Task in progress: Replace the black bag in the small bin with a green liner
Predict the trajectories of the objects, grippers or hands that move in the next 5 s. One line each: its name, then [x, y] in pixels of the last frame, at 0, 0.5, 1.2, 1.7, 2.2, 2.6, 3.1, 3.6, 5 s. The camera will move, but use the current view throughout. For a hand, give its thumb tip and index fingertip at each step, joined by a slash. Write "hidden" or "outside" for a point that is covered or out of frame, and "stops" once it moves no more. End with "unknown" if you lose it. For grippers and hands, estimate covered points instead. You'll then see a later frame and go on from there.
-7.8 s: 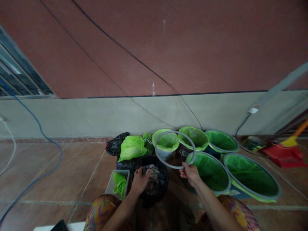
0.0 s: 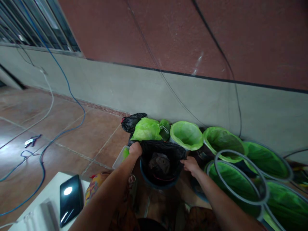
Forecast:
left hand: [138, 148]/[139, 148] [133, 146]/[132, 145] [133, 146]/[132, 144] [157, 170]/[157, 167] [157, 169]/[157, 166] [157, 166]/[160, 166] [156, 165]/[160, 163] [158, 172]/[162, 169] [158, 172]/[159, 170]
right hand: [180, 161]/[182, 161] [195, 169]/[195, 167] [195, 169]/[194, 169] [166, 162]/[163, 160] [165, 160]/[163, 161] [168, 154]/[164, 152] [169, 156]/[167, 150] [165, 152]/[164, 152] [169, 147]/[167, 148]

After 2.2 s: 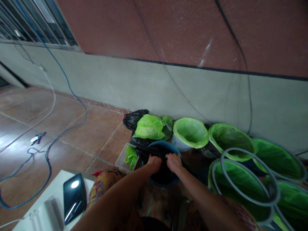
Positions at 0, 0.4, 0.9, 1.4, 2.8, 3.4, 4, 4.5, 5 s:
black trash bag with red drawstring: [162, 160] [164, 161] [164, 162] [161, 160] [163, 162] [163, 161] [165, 162] [164, 165] [164, 167]
left hand: [159, 167]/[159, 165] [160, 165]/[163, 164] [159, 163]/[163, 161] [161, 170]/[165, 167] [161, 170]/[162, 169] [164, 169]/[163, 167] [165, 164]/[163, 164] [170, 139]/[173, 138] [169, 155]/[169, 152]
right hand: [168, 159]/[166, 160] [171, 152]/[167, 151] [173, 154]/[170, 148] [168, 151]/[167, 151] [172, 145]/[170, 146] [169, 150]/[167, 149] [171, 142]/[171, 144] [170, 146]/[167, 137] [172, 136]/[170, 141]

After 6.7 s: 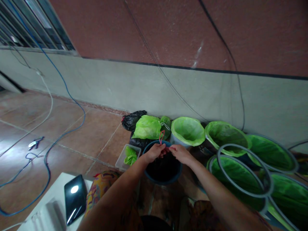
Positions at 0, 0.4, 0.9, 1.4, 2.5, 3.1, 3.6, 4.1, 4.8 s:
left hand: [167, 144]/[168, 152] [163, 150]/[166, 149] [161, 149]/[162, 147] [161, 149]/[161, 151] [168, 153]/[167, 152] [165, 148]/[166, 152] [167, 152]/[164, 152] [161, 150]/[165, 148] [160, 154]/[160, 156]
right hand: [169, 149]/[170, 155] [175, 158]/[169, 154] [161, 150]/[159, 149] [165, 148]/[163, 150] [163, 145]/[166, 149] [169, 150]/[165, 152] [169, 154]/[169, 157] unknown

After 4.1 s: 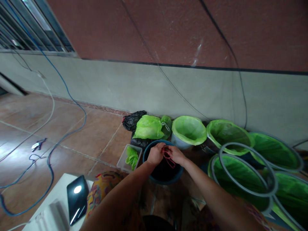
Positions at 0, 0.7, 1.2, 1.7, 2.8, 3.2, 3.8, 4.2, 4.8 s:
black trash bag with red drawstring: [164, 167] [164, 167] [164, 167] [167, 167] [167, 159] [167, 127] [146, 112] [145, 112] [146, 110]
left hand: [162, 150]/[166, 148] [161, 153]/[161, 156] [161, 168]/[162, 157] [164, 159]/[164, 161] [161, 164]/[158, 143] [152, 127]/[155, 124] [139, 121]/[138, 112] [128, 138]/[128, 135] unknown

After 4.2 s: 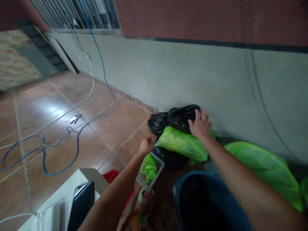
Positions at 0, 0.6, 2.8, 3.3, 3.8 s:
right hand: [189, 122]/[195, 112] [173, 141]/[174, 133] unknown

